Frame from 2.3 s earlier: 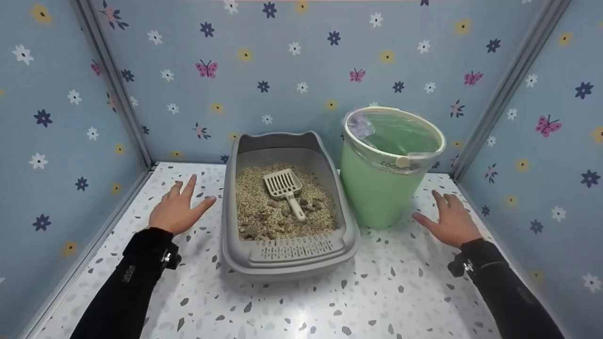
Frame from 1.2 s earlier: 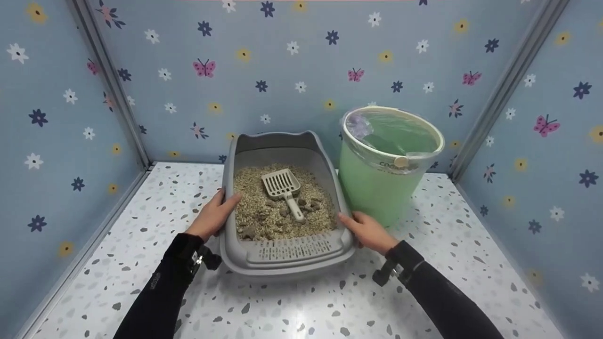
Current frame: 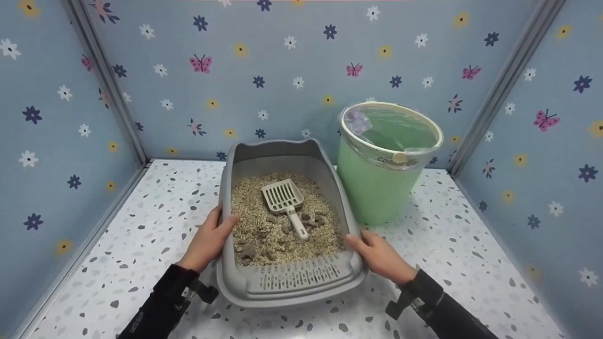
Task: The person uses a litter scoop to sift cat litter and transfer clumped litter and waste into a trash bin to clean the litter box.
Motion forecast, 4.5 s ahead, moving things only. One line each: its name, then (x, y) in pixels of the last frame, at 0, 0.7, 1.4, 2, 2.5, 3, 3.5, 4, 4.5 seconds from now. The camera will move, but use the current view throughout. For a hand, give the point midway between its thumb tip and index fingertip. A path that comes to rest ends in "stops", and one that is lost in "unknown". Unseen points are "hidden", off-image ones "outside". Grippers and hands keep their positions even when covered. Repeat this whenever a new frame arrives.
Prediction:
white slotted litter scoop: (285, 200) (285, 200) (283, 198) (282, 197) (281, 202) (281, 201) (302, 221) (317, 237) (303, 239)
right hand: (341, 229) (348, 205) (294, 224) (292, 228) (297, 219) (302, 208) (332, 212) (339, 222) (325, 229)

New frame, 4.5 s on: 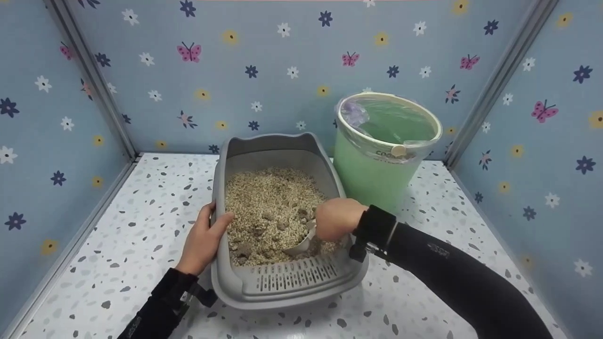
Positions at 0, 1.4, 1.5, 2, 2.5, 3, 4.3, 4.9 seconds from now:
white slotted litter scoop: (302, 242) (258, 217) (258, 216) (256, 215) (255, 215) (255, 214) (258, 195) (269, 184)
right hand: (323, 225) (276, 219) (274, 219) (274, 215) (273, 215) (271, 215) (273, 201) (282, 193)

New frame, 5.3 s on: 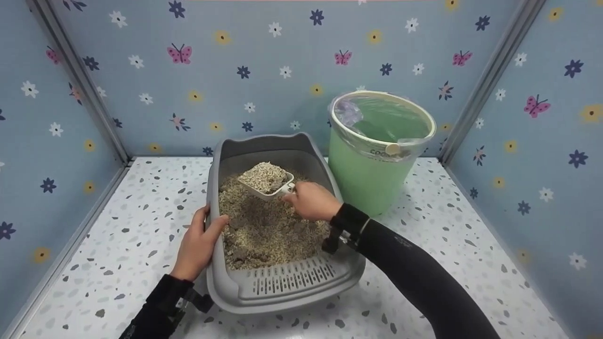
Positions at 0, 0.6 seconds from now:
white slotted litter scoop: (270, 183) (282, 193)
right hand: (283, 193) (294, 206)

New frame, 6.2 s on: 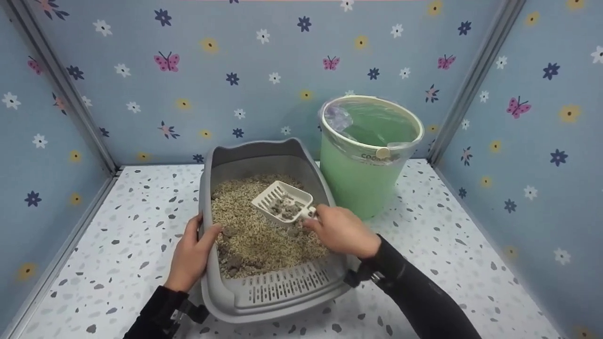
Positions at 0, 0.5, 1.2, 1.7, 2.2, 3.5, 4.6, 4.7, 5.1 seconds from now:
white slotted litter scoop: (286, 204) (300, 215) (282, 199) (285, 191) (323, 137) (377, 116) (303, 184) (301, 206) (303, 230)
bunch of gray-brown litter clumps: (287, 207) (299, 220) (281, 202) (284, 196) (322, 140) (373, 129) hidden hidden hidden
right hand: (306, 223) (316, 227) (300, 216) (303, 206) (340, 157) (388, 136) (320, 186) (315, 202) (321, 209)

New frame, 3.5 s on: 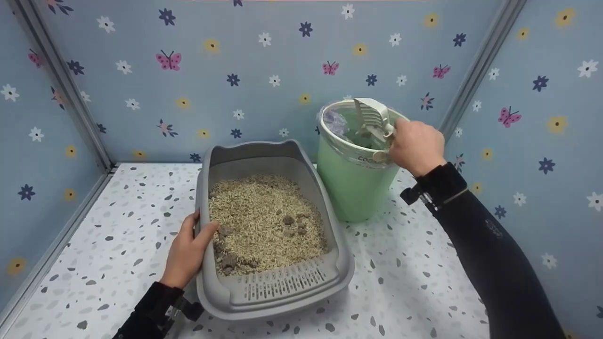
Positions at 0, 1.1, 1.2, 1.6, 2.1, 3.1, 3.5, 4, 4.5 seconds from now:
white slotted litter scoop: (375, 121) (302, 186) (299, 206) (301, 230) (306, 238) (301, 231) (290, 223) (283, 219) (273, 211)
right hand: (385, 141) (318, 188) (314, 203) (319, 210) (307, 206) (310, 204) (305, 208) (298, 210) (287, 205)

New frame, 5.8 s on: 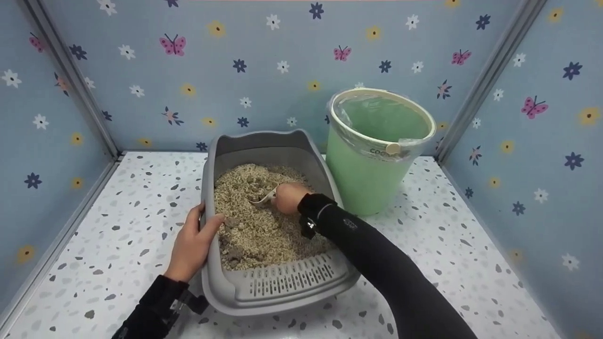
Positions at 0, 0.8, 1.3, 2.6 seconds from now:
white slotted litter scoop: (260, 193) (251, 187) (249, 182) (273, 188)
right hand: (272, 198) (261, 196) (262, 195) (288, 203)

